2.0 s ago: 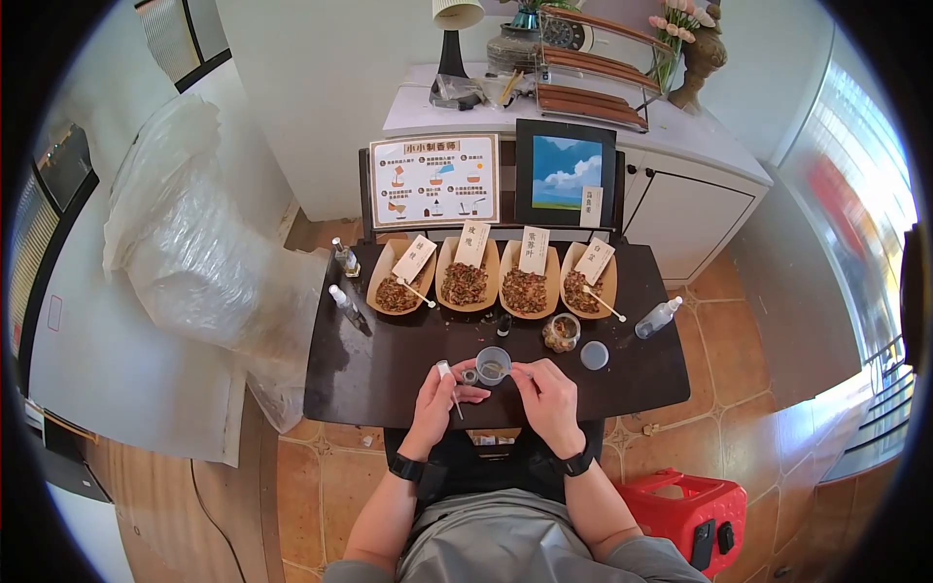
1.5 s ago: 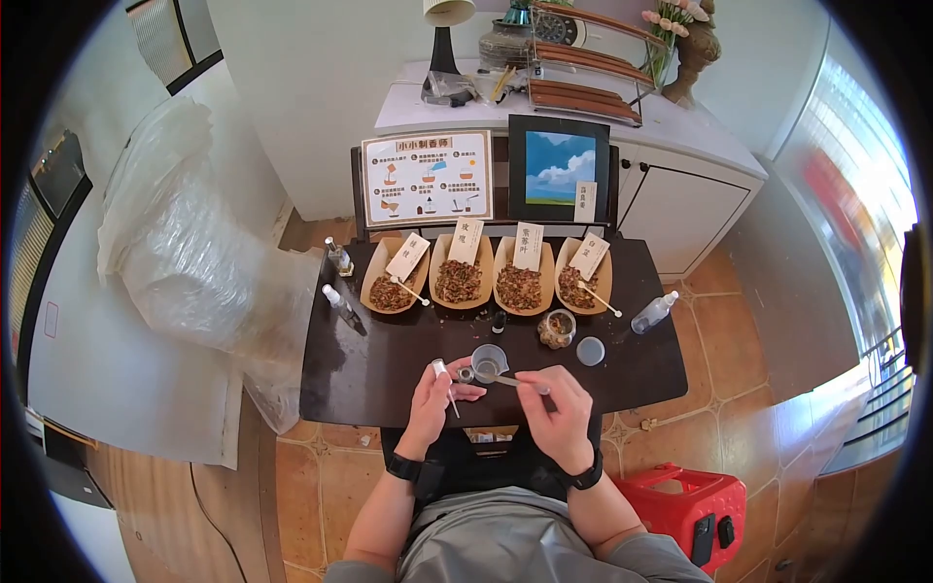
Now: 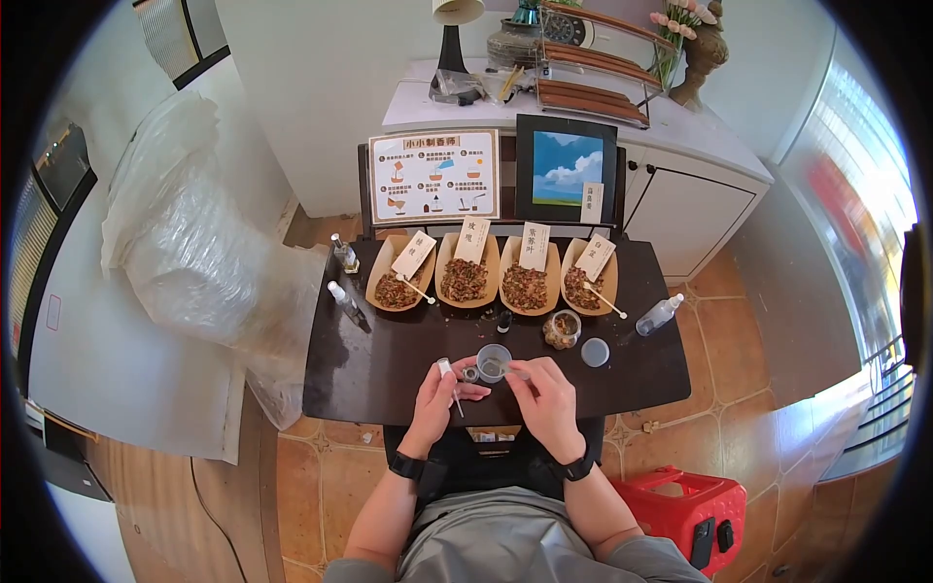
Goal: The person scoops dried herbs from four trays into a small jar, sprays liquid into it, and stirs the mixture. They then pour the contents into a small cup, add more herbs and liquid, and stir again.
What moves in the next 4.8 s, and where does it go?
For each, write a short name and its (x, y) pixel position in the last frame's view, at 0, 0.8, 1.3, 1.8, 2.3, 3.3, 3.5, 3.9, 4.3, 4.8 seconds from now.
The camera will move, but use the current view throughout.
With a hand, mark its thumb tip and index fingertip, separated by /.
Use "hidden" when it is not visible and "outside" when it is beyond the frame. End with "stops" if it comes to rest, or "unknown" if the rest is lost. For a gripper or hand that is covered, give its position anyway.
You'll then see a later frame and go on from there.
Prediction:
right hand: (513, 376)/(515, 367) (511, 375)/(514, 365) (513, 376)/(516, 366) (516, 372)/(518, 364) (523, 384)/(524, 374) (502, 393)/(505, 381) (502, 392)/(504, 381) (530, 378)/(531, 371) (516, 374)/(522, 354) (551, 388)/(552, 367)

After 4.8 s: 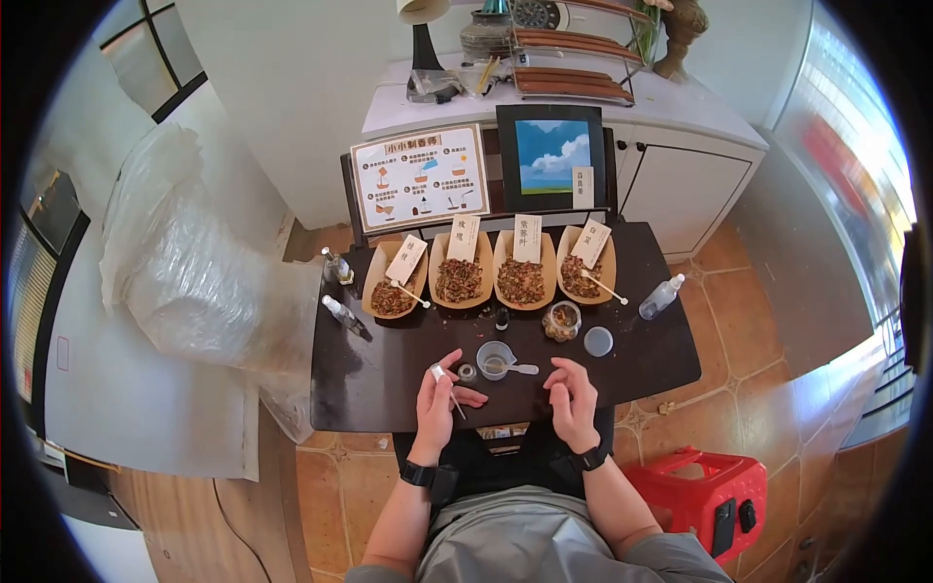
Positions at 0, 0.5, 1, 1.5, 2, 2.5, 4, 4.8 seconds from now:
white spray pump cap with tube: (440, 377) (408, 371) (442, 352) (463, 367) (445, 364) (353, 324) stops
small clear spray bottle: (466, 373) (466, 373) (466, 373) (466, 377) (446, 374) (365, 335) stops
left hand: (441, 373)/(454, 376) (407, 369)/(420, 364) (447, 354)/(449, 340) (471, 368)/(470, 355) (454, 365)/(448, 352) (365, 326)/(360, 317) (439, 375)/(421, 354) (494, 383)/(472, 346)

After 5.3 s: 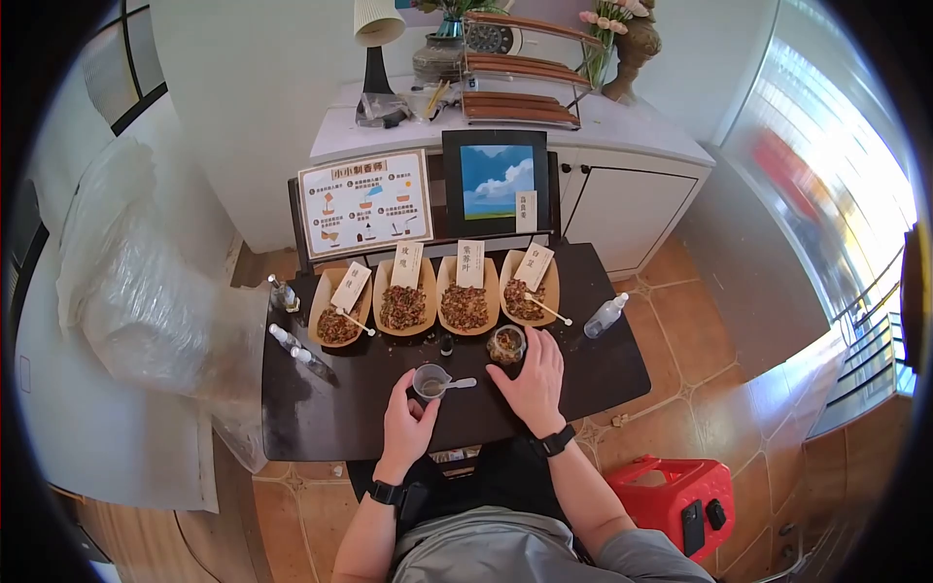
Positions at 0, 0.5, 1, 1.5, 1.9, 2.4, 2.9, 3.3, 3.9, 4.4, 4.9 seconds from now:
clear plastic pipette: (453, 385) (453, 385) (453, 385) (453, 385) (453, 385) (453, 385) (453, 385) (453, 385) (453, 385) (448, 386) (424, 377)
small clear measuring cup: (430, 382) (430, 382) (432, 384) (431, 384) (432, 384) (431, 384) (431, 384) (432, 383) (431, 385) (428, 380) (411, 368)
small glass jar: (506, 345) (519, 329) (517, 302) (558, 274) (492, 300) (479, 287) (480, 289) (491, 291) (493, 365) stops
left hand: (435, 403)/(413, 372) (435, 403)/(413, 373) (435, 403)/(412, 373) (436, 404)/(414, 374) (436, 405)/(415, 375) (435, 404)/(413, 374) (437, 405)/(416, 375) (437, 404)/(416, 375) (435, 404)/(416, 373) (433, 400)/(410, 368) (415, 390)/(391, 356)
right hand: (502, 364)/(533, 329) (504, 346)/(532, 308) (501, 321)/(528, 281) (537, 294)/(566, 257) (493, 318)/(499, 277) (473, 300)/(478, 265) (476, 300)/(482, 265) (487, 314)/(503, 271) (488, 386)/(513, 351) stops

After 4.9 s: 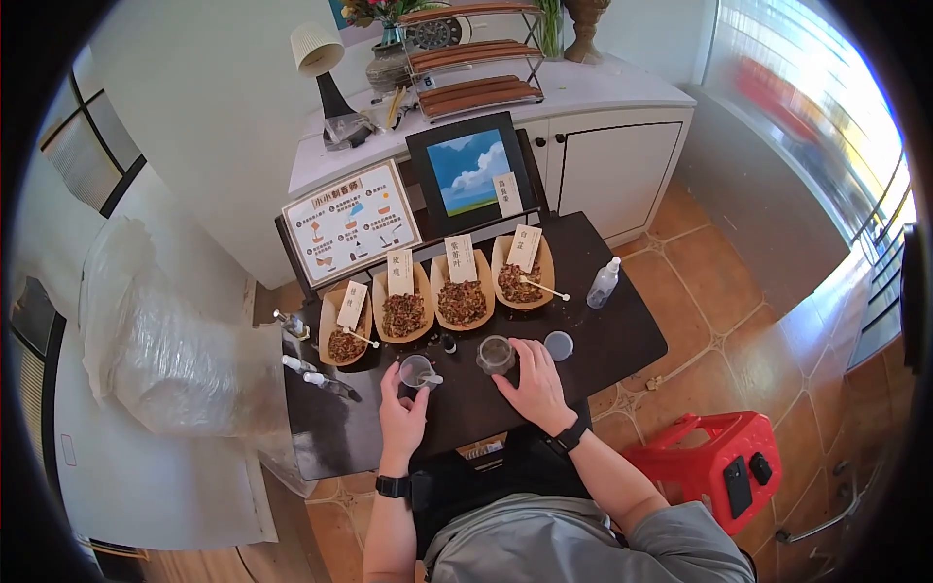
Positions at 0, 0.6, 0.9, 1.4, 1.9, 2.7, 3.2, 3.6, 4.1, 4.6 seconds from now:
long wooden spoon: (544, 287) (544, 287) (544, 287) (544, 287) (539, 290) (521, 285) (540, 294) (556, 290) (534, 298) (538, 292)
left hand: (425, 391)/(396, 364) (424, 397)/(391, 368) (414, 400)/(392, 377) (405, 392)/(400, 393) (406, 393)/(401, 390) stops
right hand: (500, 376)/(514, 339) (494, 379)/(508, 342) (507, 372)/(517, 345) (548, 348)/(553, 333) (556, 299)/(559, 287) (543, 293)/(541, 290) (561, 306)/(558, 302) (572, 303)/(569, 299) (554, 303)/(550, 297) (561, 303)/(556, 296)

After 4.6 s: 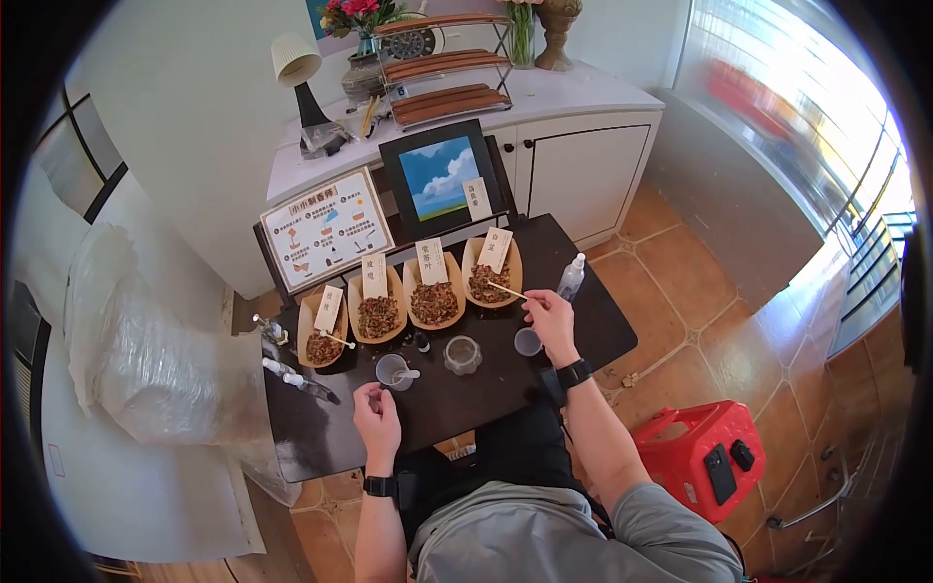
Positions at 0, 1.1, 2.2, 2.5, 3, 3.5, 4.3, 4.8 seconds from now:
long wooden spoon: (507, 290) (484, 313) (454, 301) (455, 308) (453, 307) (455, 304) (479, 339) (460, 297)
right hand: (530, 300)/(525, 294) (519, 324)/(514, 317) (482, 300)/(478, 299) (482, 302)/(476, 298) (479, 307)/(473, 303) (483, 306)/(476, 301) (521, 339)/(514, 336) (490, 301)/(484, 297)

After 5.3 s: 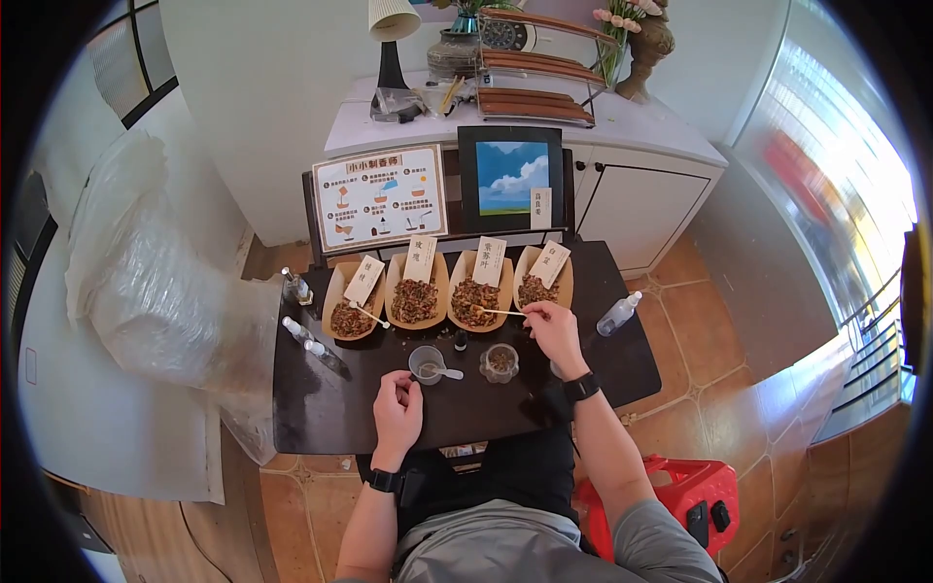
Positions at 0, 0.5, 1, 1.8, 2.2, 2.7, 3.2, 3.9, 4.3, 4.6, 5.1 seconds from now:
small glass jar: (499, 363) (499, 363) (499, 363) (499, 363) (499, 363) (499, 363) (499, 363) (499, 363) (488, 405) (408, 428) (365, 370)
long wooden spoon: (504, 312) (501, 313) (502, 310) (522, 318) (535, 359) (533, 358) (535, 354) (502, 324) (497, 324) (466, 293) (438, 300)
left hand: (414, 384)/(408, 375) (414, 384)/(407, 373) (415, 383)/(408, 374) (415, 383)/(408, 374) (415, 382)/(407, 373) (416, 383)/(407, 373) (416, 384)/(408, 376) (501, 400)/(472, 362) (497, 422)/(471, 385) (426, 444)/(393, 414) (385, 386)/(349, 362)
right hand: (532, 314)/(524, 311) (526, 314)/(518, 312) (531, 315)/(523, 310) (552, 326)/(546, 321) (572, 365)/(566, 360) (573, 366)/(568, 364) (571, 364)/(567, 358) (529, 347)/(525, 340) (530, 339)/(524, 333) (497, 293)/(494, 291) (461, 295)/(455, 291)

